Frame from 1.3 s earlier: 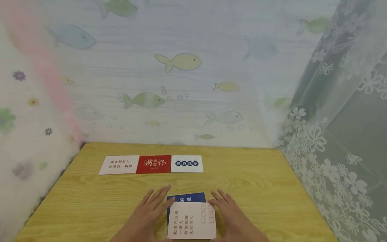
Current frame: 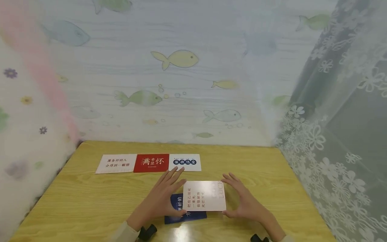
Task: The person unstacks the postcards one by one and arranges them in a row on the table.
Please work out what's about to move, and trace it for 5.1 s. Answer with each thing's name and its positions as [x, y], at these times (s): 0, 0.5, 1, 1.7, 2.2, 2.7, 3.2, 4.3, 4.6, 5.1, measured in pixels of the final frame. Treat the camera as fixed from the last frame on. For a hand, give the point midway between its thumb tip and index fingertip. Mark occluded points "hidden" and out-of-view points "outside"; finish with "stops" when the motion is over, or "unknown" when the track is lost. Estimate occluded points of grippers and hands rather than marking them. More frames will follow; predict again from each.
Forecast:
pale pink GOOD LUCK postcard: [204, 196] [213, 184] [216, 171] [216, 162] stops
left hand: [186, 196] [195, 182] [200, 170] [202, 162] [201, 160] [201, 161] [200, 161] [182, 183] [173, 202] [167, 212]
right hand: [221, 196] [225, 185] [228, 171] [227, 163] [227, 162] [227, 162] [227, 162] [205, 186] [200, 205] [199, 208]

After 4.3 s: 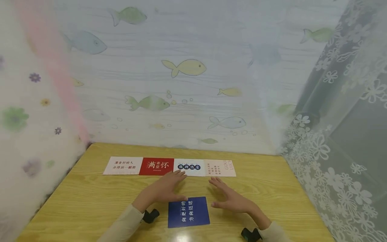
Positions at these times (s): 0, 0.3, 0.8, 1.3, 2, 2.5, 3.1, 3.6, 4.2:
left hand: [186, 187] [177, 206] [171, 215] [171, 214] [170, 209] [171, 213] [170, 216] [172, 215] [175, 209]
right hand: [209, 190] [203, 210] [203, 213] [203, 213] [203, 215] [203, 215] [204, 217] [202, 217] [206, 210]

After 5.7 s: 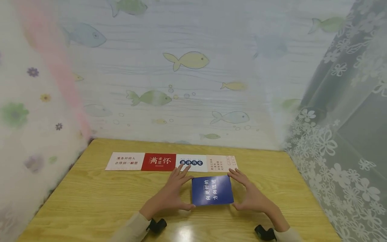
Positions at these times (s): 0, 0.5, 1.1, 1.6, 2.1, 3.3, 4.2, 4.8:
blue postcard with white text: [212, 190] [226, 185] [244, 174] [249, 170] [251, 166] stops
left hand: [194, 192] [209, 183] [228, 173] [234, 168] stops
right hand: [228, 189] [240, 187] [255, 178] [261, 172] [263, 167] stops

